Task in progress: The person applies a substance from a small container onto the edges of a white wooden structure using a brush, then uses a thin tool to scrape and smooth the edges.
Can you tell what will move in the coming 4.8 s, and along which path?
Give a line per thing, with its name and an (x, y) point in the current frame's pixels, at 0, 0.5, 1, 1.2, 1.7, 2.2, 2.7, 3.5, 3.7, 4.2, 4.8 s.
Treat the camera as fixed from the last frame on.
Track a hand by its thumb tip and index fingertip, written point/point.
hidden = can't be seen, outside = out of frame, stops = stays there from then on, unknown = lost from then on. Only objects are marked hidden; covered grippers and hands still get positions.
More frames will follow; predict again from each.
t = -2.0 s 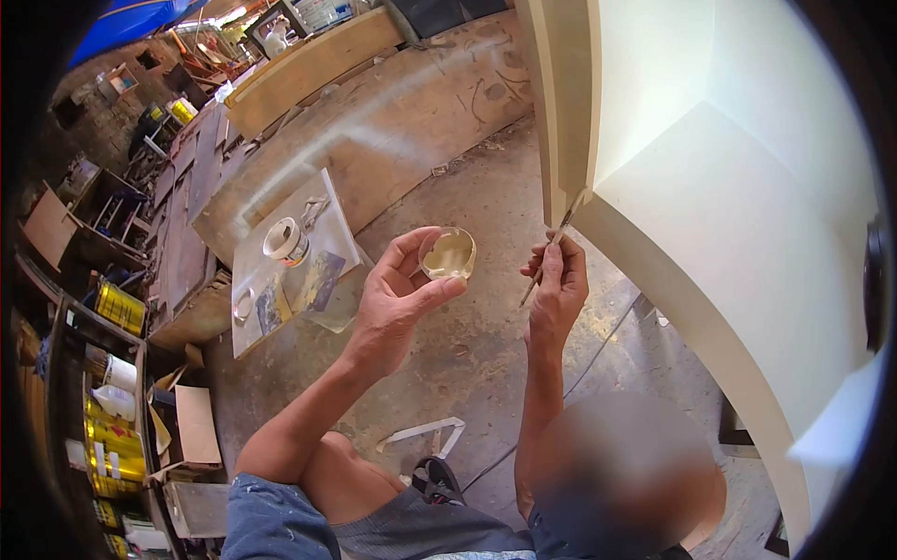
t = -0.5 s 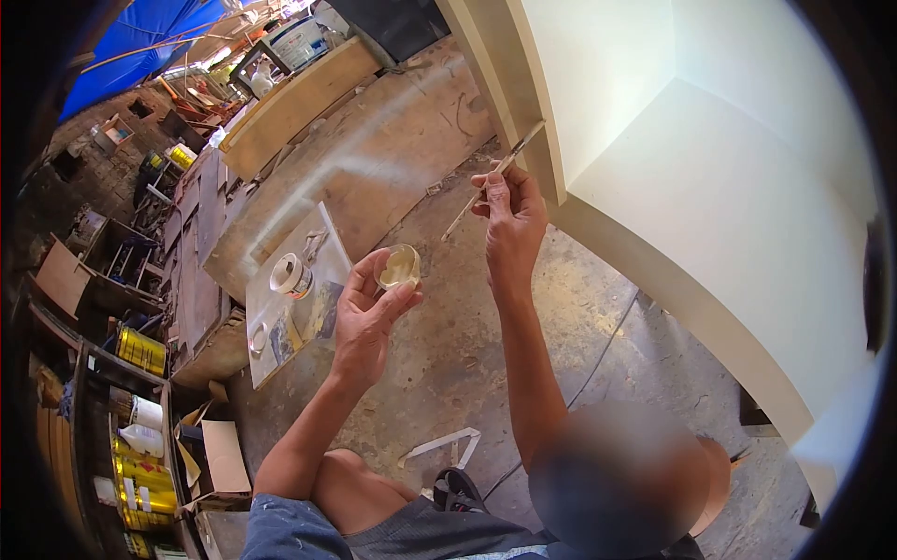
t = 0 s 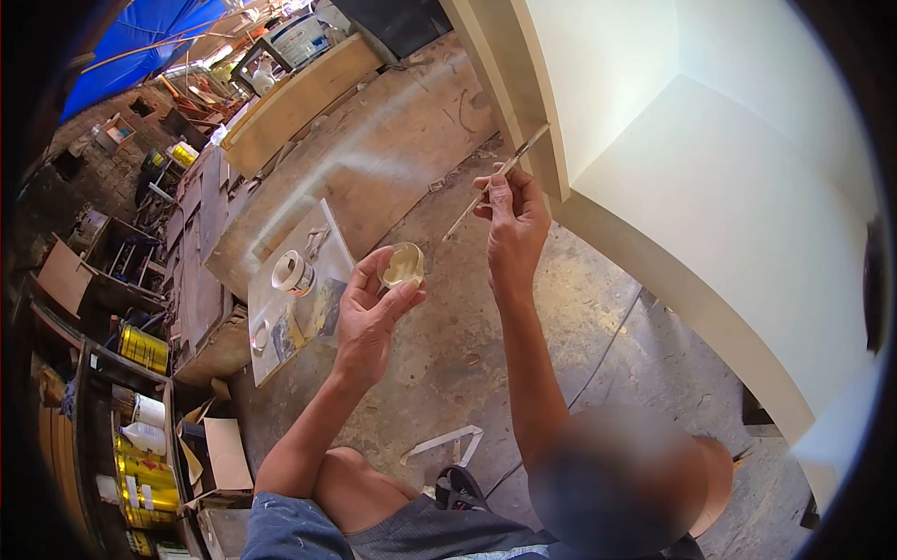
small round cup of beige paint: (402, 266) (404, 266) (403, 267) (403, 266) (405, 266) (406, 267) (407, 268) (409, 268) (406, 267) (421, 262) (440, 280)
thin paintbrush: (496, 181) (496, 186) (497, 191) (498, 187) (499, 190) (500, 194) (502, 197) (498, 218) (496, 239) (416, 186) (453, 246)
right hand: (500, 176)/(493, 170) (498, 181)/(493, 173) (501, 185)/(496, 177) (502, 181)/(497, 175) (503, 184)/(498, 177) (504, 188)/(499, 181) (505, 192)/(500, 184) (502, 212)/(497, 205) (495, 239)/(489, 230) (440, 186)/(430, 176) (471, 232)/(456, 232)

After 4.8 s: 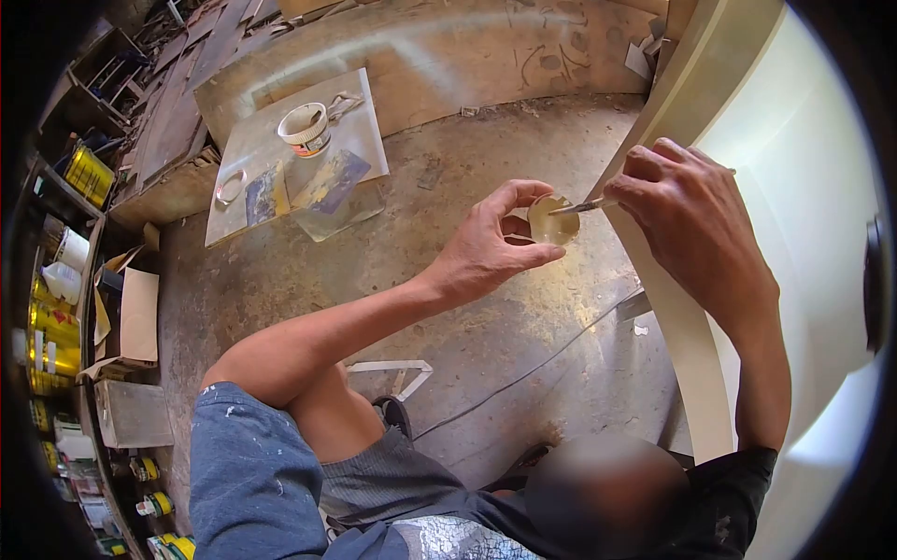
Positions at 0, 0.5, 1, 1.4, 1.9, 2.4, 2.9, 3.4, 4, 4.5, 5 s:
small round cup of beige paint: (554, 220) (553, 222) (551, 223) (551, 224) (552, 223) (512, 194) (503, 149) (498, 151) stops
thin paintbrush: (605, 202) (612, 212) (638, 220) (642, 221) (663, 189) (584, 113) (637, 173) (663, 150) (659, 124) stops
left hand: (565, 252)/(550, 196) (566, 256)/(550, 199) (562, 256)/(551, 196) (562, 258)/(551, 199) (562, 255)/(551, 201) (524, 218)/(505, 174) (513, 170)/(490, 131) (508, 170)/(486, 133) (499, 167)/(480, 133) stops
right hand: (630, 202)/(619, 193) (636, 210)/(629, 202) (660, 217)/(653, 215) (662, 222)/(656, 214) (690, 204)/(681, 186) (593, 140)/(580, 123) (642, 178)/(634, 162) (667, 153)/(659, 143) (664, 125)/(654, 121) stops

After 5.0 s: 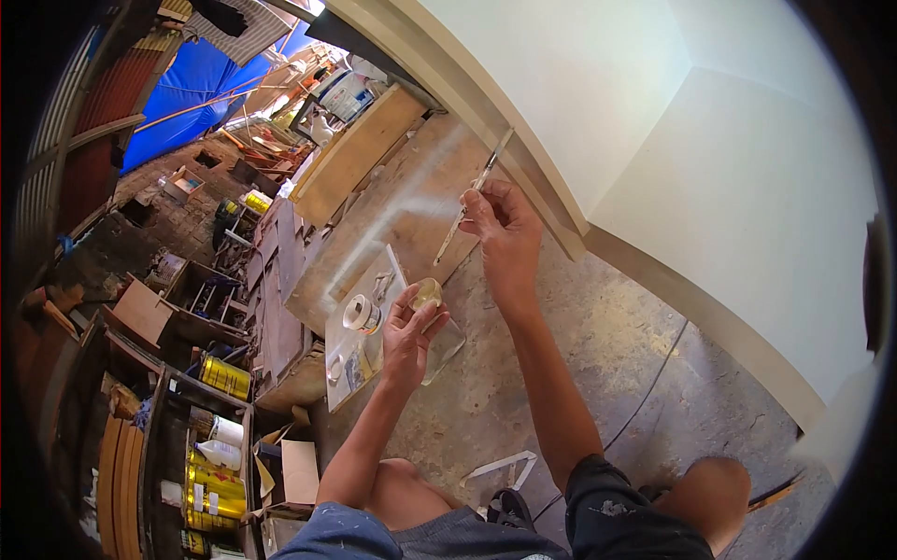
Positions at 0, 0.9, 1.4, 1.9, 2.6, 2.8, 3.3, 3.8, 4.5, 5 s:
thin paintbrush: (472, 195) (473, 193) (474, 197) (479, 203) (482, 211) (484, 211) (487, 215) (488, 218) stops
right hand: (472, 191)/(472, 192) (473, 191)/(472, 191) (475, 192)/(474, 193) (479, 198)/(478, 199) (483, 206)/(482, 206) (486, 206)/(484, 205) (488, 210)/(486, 209) (489, 211)/(488, 210) stops

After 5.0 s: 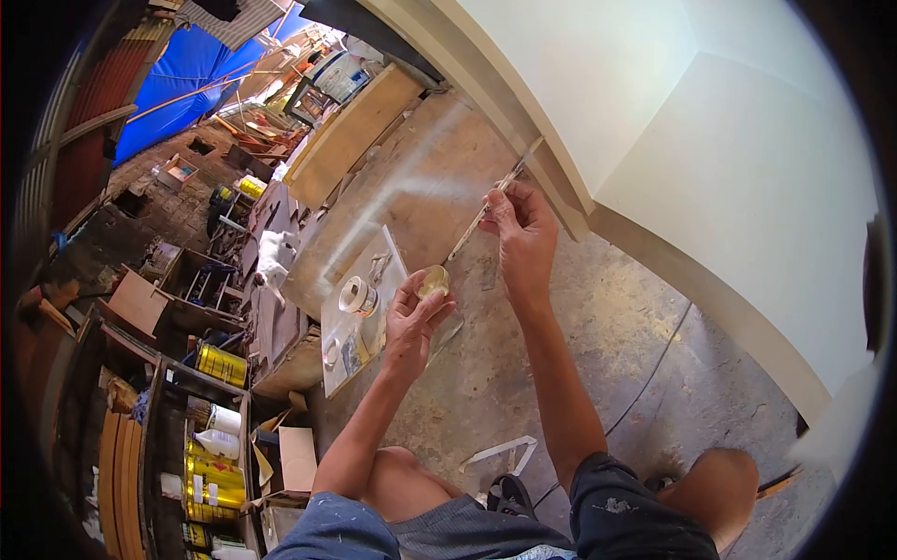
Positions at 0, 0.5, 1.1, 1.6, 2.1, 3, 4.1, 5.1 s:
thin paintbrush: (495, 197) (494, 197) (495, 192) (492, 195) (484, 187) (478, 180) (478, 179) (441, 294)
right hand: (497, 191)/(496, 190) (495, 190)/(494, 188) (497, 187)/(493, 186) (495, 189)/(492, 188) (485, 181)/(483, 181) (480, 173)/(476, 174) (478, 175)/(476, 175) (440, 285)/(429, 270)

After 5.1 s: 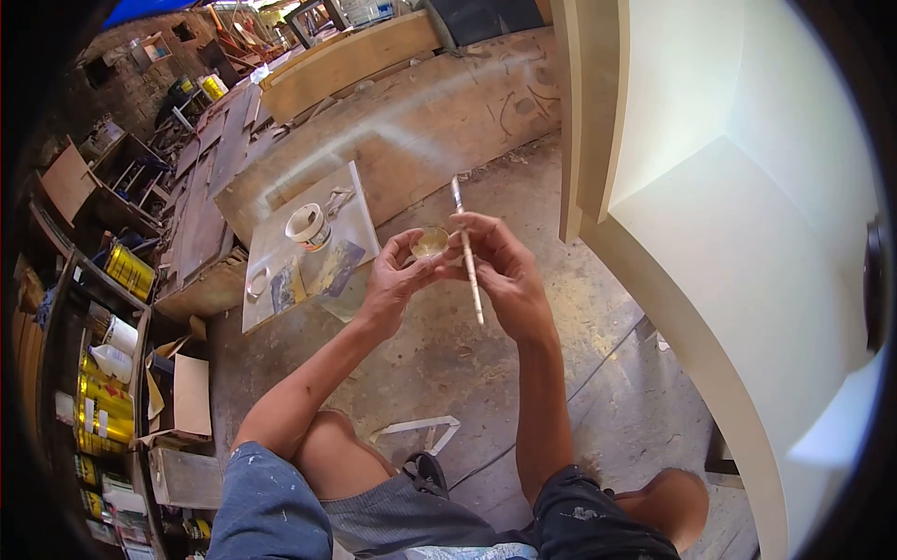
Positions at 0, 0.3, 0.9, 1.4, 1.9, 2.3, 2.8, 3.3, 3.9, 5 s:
small round cup of beige paint: (429, 245) (441, 251) (466, 268) (467, 269) (466, 270) (468, 271) (467, 270) (469, 269) (468, 259) (454, 254)
thin paintbrush: (467, 249) (534, 229) (527, 238) (518, 238) (524, 235) (547, 230) (550, 231) (554, 236) (604, 224) (573, 137)
left hand: (434, 256)/(422, 233) (449, 269)/(435, 236) (474, 292)/(461, 247) (475, 293)/(462, 251) (476, 294)/(463, 251) (475, 294)/(464, 251) (475, 294)/(465, 249) (475, 291)/(466, 248) (473, 277)/(463, 244) (459, 267)/(450, 242)
right hand: (470, 240)/(461, 220) (508, 222)/(502, 211) (501, 238)/(502, 236) (490, 244)/(496, 246) (500, 236)/(504, 241) (531, 220)/(533, 232) (538, 219)/(539, 234) (540, 232)/(536, 238) (566, 201)/(572, 189) (581, 137)/(571, 119)

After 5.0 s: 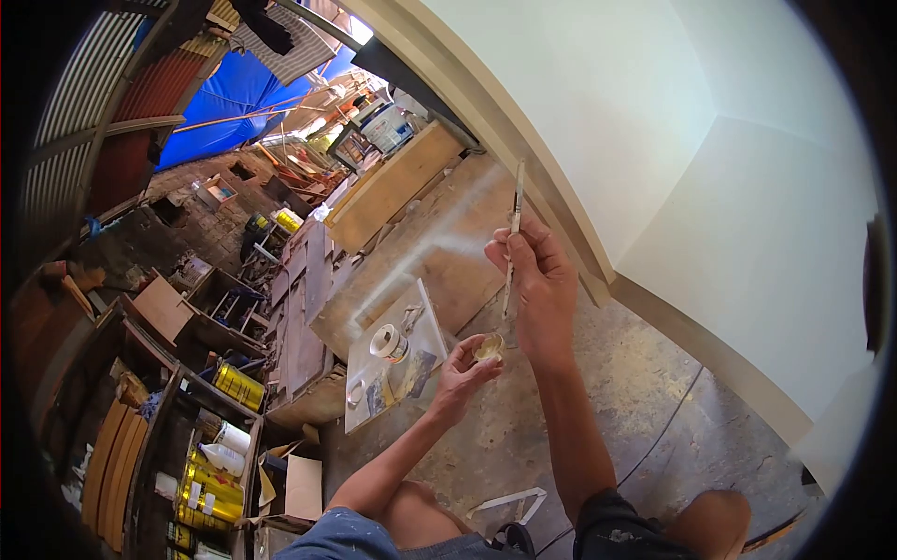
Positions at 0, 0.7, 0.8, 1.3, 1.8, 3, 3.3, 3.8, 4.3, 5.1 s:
thin paintbrush: (513, 238) (490, 218) (489, 215) (490, 216) (491, 217) (498, 226) (498, 222) (500, 226) (502, 228) (501, 234)
right hand: (516, 237)/(509, 222) (489, 208)/(495, 203) (489, 207)/(494, 201) (491, 207)/(496, 201) (491, 208)/(498, 201) (497, 216)/(504, 212) (497, 214)/(505, 209) (502, 217)/(508, 210) (503, 220)/(510, 214) (505, 224)/(510, 218)

